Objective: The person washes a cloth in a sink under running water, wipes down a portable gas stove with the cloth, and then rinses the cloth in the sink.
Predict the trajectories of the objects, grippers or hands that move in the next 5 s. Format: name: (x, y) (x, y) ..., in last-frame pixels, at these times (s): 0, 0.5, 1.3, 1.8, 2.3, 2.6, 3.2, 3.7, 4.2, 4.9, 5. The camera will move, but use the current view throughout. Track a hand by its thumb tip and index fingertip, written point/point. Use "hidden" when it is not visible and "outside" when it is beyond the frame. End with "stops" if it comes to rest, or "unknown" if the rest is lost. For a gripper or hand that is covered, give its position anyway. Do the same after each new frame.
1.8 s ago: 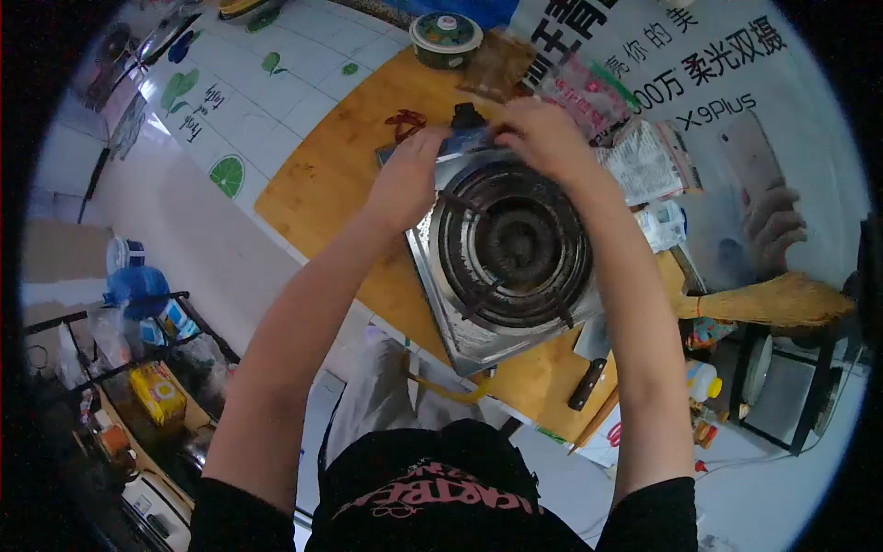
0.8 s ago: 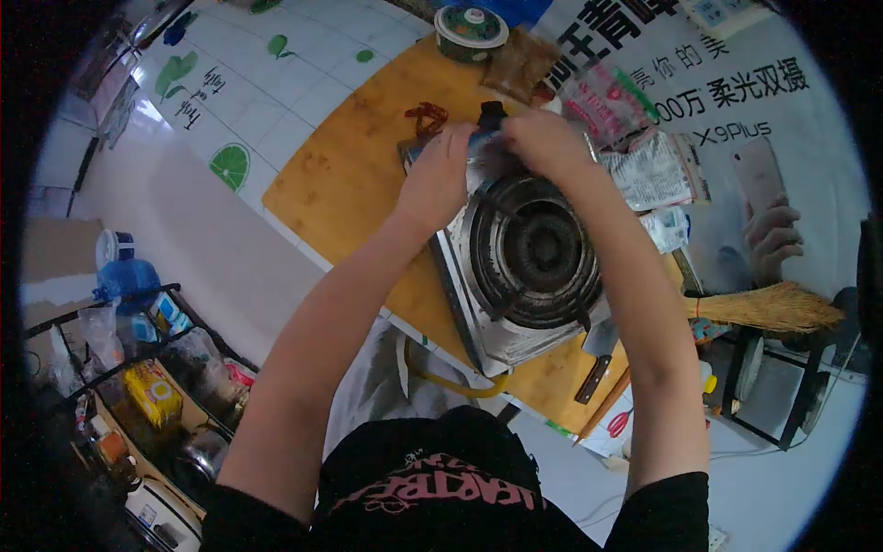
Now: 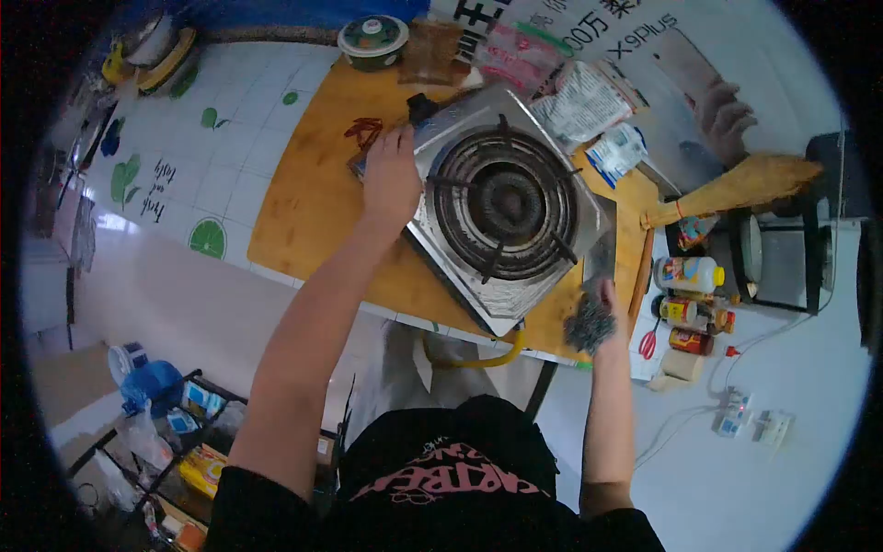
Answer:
steel wool scourer: (589, 326) (535, 335) (569, 321) (280, 294) (117, 288) (84, 244) (48, 228) (65, 169) hidden hidden hidden
blue and grey cloth: (110, 137) (110, 137) (110, 137) (110, 137) (110, 137) (110, 137) (110, 137) (110, 140) (113, 131) (139, 92) (132, 95)
left hand: (406, 160)/(406, 127) (399, 113)/(376, 131) (408, 229)/(398, 209) (203, 371)/(178, 304) (68, 327)/(69, 299) (47, 263)/(54, 246) unknown
right hand: (612, 277)/(595, 281) (561, 287)/(539, 289) (605, 288)/(594, 278) (200, 281)/(204, 262) (66, 288)/(69, 284) (49, 229)/(52, 231) (58, 180)/(61, 183) (100, 152)/(105, 140) (107, 133)/(110, 126) (130, 83)/(139, 74) (124, 82)/(133, 74)

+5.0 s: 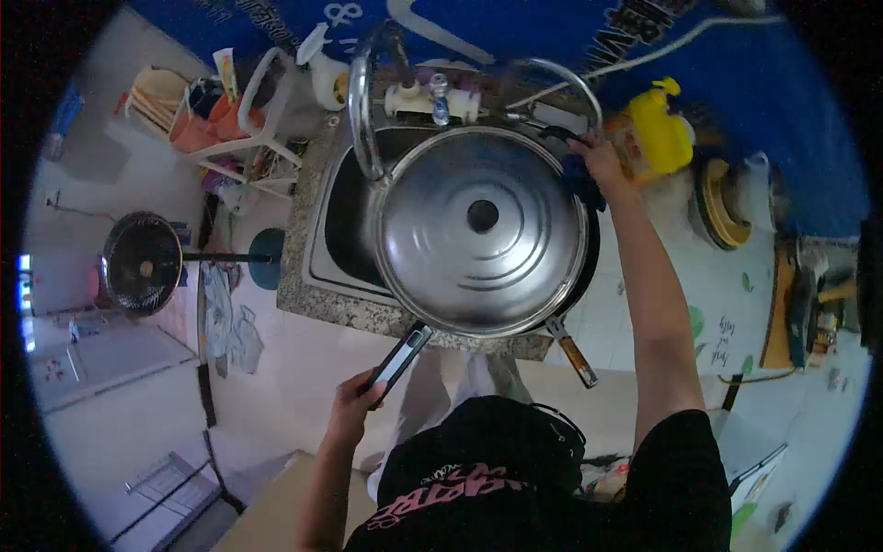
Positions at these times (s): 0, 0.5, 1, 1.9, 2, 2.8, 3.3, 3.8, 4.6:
blue and grey cloth: (582, 179) (685, 296) (714, 313) (409, 213) (413, 206) (423, 213) (426, 199) (397, 206) (393, 196)
stacked woks with steel lid: (481, 230) (594, 289) (658, 288) (651, 282) stops
curved chrome faucet spout: (360, 86) (360, 86) (360, 86) (378, 68) stops
left hand: (384, 385)/(386, 375) (423, 395)/(421, 370) (529, 337)/(524, 319) (388, 197)/(412, 200) (389, 186)/(408, 190) (399, 191)/(421, 195) (412, 178)/(430, 179) (385, 169)/(407, 157) (376, 162)/(405, 157)
right hand: (568, 146)/(577, 137) (698, 258)/(696, 258) (722, 289)/(720, 287) (446, 131)/(458, 126) (438, 124)/(445, 112) (409, 178)/(416, 176) (410, 172)/(420, 160) (357, 212)/(360, 195) (378, 201)/(386, 178)

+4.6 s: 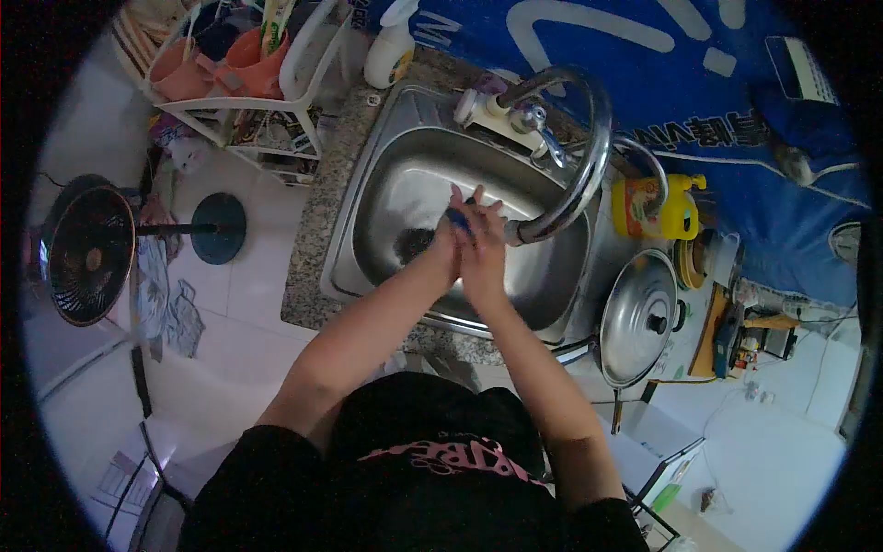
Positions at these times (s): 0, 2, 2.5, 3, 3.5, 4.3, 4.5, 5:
blue and grey cloth: (461, 219) (483, 218) (500, 226) (484, 220) (477, 259) (464, 229) (477, 235) (480, 258)
left hand: (463, 185)/(491, 186) (474, 227)/(487, 226) (481, 213)/(501, 210) (471, 210)/(483, 205) (467, 233)/(486, 235) (460, 204)/(480, 208) (474, 212)/(493, 220) (477, 230)/(490, 233)
right hand: (460, 230)/(469, 204) (485, 212)/(491, 215) (529, 189)/(541, 170) (553, 163)/(568, 143) (483, 219)/(484, 200) (461, 228)/(470, 211) (478, 217)/(475, 214) (476, 231)/(480, 214)

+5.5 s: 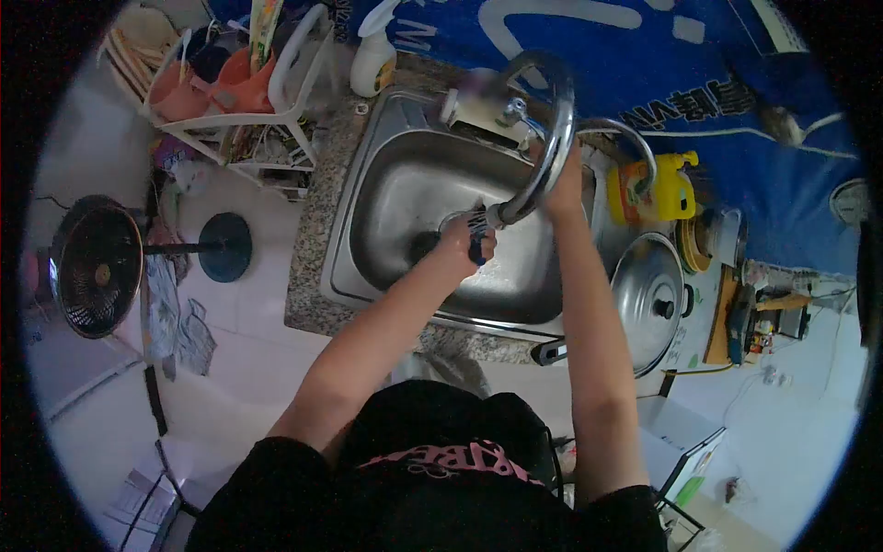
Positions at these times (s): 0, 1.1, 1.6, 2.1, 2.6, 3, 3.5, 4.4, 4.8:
blue and grey cloth: (479, 237) (452, 247) (446, 231) (427, 226) (412, 221) (402, 219) (674, 399) (727, 431) (736, 408)
left hand: (478, 205)/(483, 219) (444, 210)/(470, 222) (444, 213)/(471, 229) (460, 211)/(482, 224) (458, 223)/(460, 231) (417, 195)/(409, 208) (683, 402)/(688, 385) (731, 427)/(730, 426) (746, 399)/(741, 395)
right hand: (535, 146)/(550, 142) (448, 239)/(455, 223) (445, 212)/(453, 224) (463, 233)/(485, 211) (462, 251)/(478, 236) (477, 292)/(504, 263) (680, 435)/(685, 407) (729, 436)/(728, 431) (740, 410)/(738, 405)

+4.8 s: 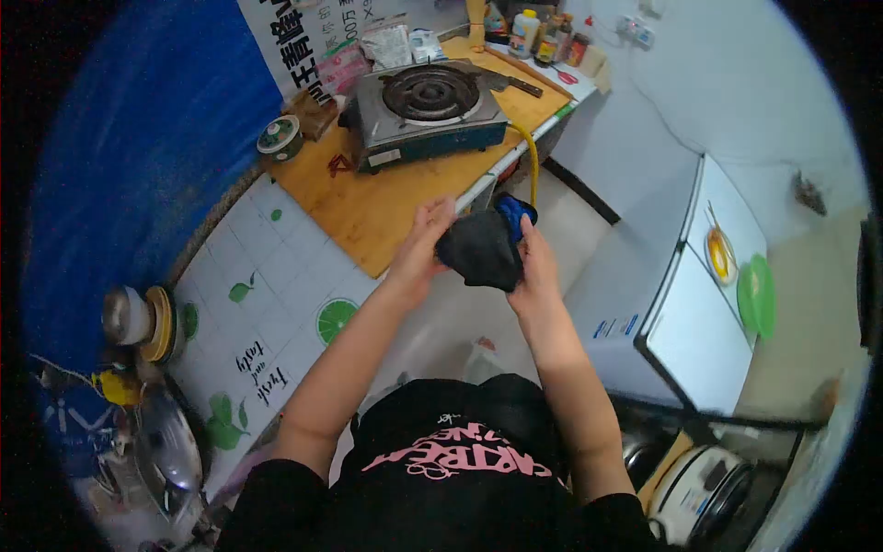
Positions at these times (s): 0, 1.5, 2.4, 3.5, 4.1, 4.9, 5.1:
blue and grey cloth: (487, 244) (489, 108) (489, 106) (488, 100) (485, 107) (434, 134) (461, 134)
left hand: (448, 212)/(453, 214) (461, 147)/(450, 115) (459, 160)/(450, 118) unknown
right hand: (524, 218)/(511, 214) (490, 134)/(480, 121) (499, 127)/(486, 118) (498, 120)/(487, 110) (491, 136)/(480, 115) (431, 152)/(426, 138) (470, 144)/(459, 129)

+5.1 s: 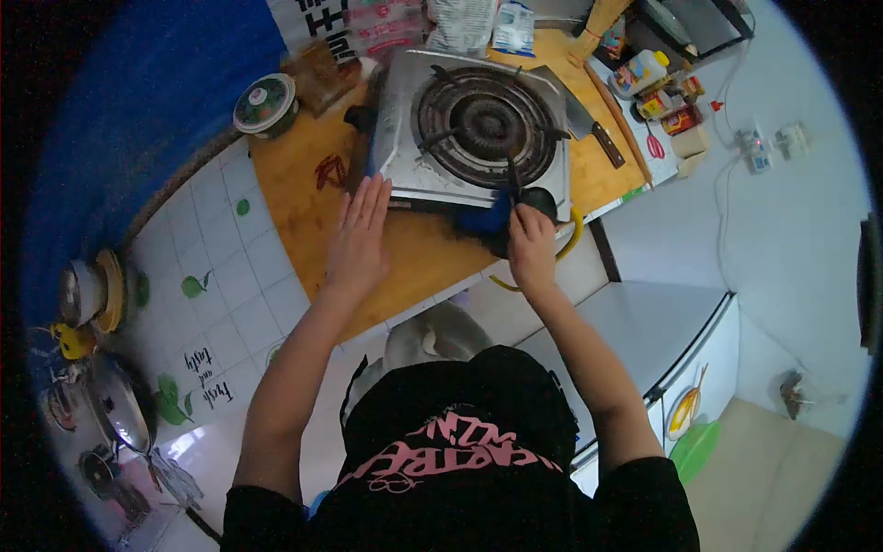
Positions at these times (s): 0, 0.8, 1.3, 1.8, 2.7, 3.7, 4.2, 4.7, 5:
blue and grey cloth: (505, 218) (499, 221) (536, 199) (530, 211) (464, 218) (406, 177) (407, 177) (374, 180) (392, 190)
left hand: (377, 241)/(385, 183) (372, 240)/(386, 182) (373, 236)/(388, 182) (369, 238)/(384, 182) (371, 238)/(383, 184) (377, 242)/(382, 184) (375, 242)/(379, 180) (356, 242)/(338, 184) (355, 256)/(338, 202)
right hand: (509, 236)/(505, 213) (518, 239)/(522, 222) (527, 224)/(543, 199) (525, 218)/(532, 202) (479, 231)/(477, 204) (412, 206)/(407, 167) (413, 213)/(403, 174) (382, 207)/(363, 174) (390, 210)/(380, 174)

